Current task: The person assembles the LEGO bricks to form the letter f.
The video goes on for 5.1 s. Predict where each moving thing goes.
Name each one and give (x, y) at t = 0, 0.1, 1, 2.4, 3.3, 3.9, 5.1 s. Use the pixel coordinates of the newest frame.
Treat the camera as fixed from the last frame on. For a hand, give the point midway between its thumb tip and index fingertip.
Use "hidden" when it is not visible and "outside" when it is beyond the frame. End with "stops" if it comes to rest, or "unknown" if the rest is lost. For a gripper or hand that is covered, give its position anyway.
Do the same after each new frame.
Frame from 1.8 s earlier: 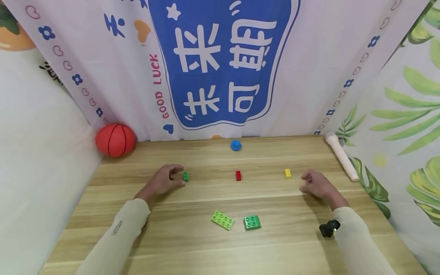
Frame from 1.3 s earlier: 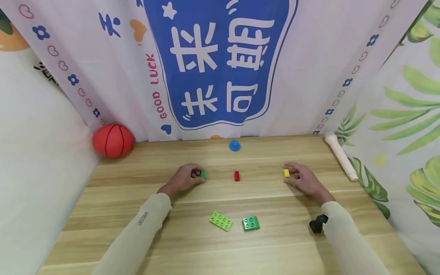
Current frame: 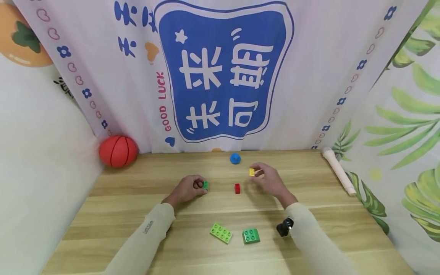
small yellow brick: (252, 172) (242, 171) (204, 183) (205, 185) stops
right hand: (244, 173) (234, 172) (197, 184) (197, 187) (197, 187) (197, 187) (223, 214)

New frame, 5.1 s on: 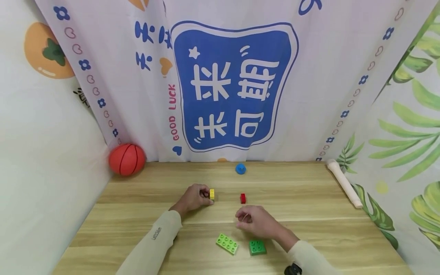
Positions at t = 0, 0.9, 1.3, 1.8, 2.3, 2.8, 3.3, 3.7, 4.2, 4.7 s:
lime green 2x4 plate: (227, 244) (227, 241) (228, 241) (227, 240) (229, 216) (217, 190) stops
right hand: (229, 221) (219, 244) (219, 244) (219, 243) (220, 217) (209, 192) stops

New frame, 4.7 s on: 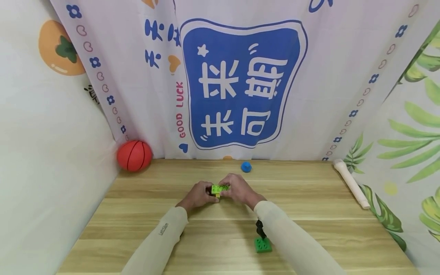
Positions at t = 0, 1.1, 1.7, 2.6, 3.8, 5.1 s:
small red brick: (249, 196) (249, 196) (249, 196) (249, 197) (222, 183) (219, 184)
right hand: (213, 190) (213, 190) (235, 183) (242, 198) (215, 184) (211, 186)

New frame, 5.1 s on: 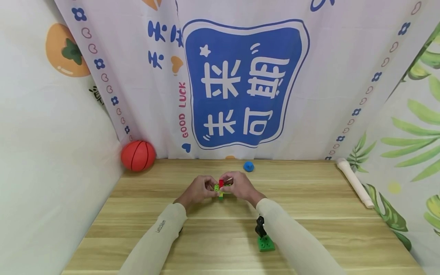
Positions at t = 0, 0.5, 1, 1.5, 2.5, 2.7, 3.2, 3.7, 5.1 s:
green square 2x2 brick: (266, 244) (266, 244) (266, 244) (266, 244) (266, 244) (266, 244) (266, 244) (264, 242) (238, 183)
right hand: (213, 186) (214, 187) (213, 188) (214, 188) (214, 189) (216, 188) (244, 215) (251, 244) (227, 184)

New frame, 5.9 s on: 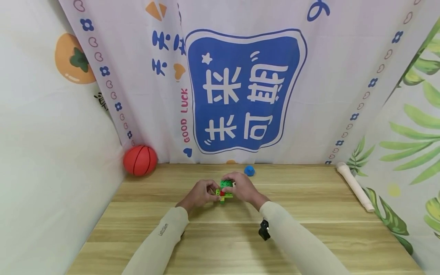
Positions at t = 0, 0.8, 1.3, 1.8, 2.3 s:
right hand: (215, 185) (215, 187) (216, 188) (219, 189) (226, 194)

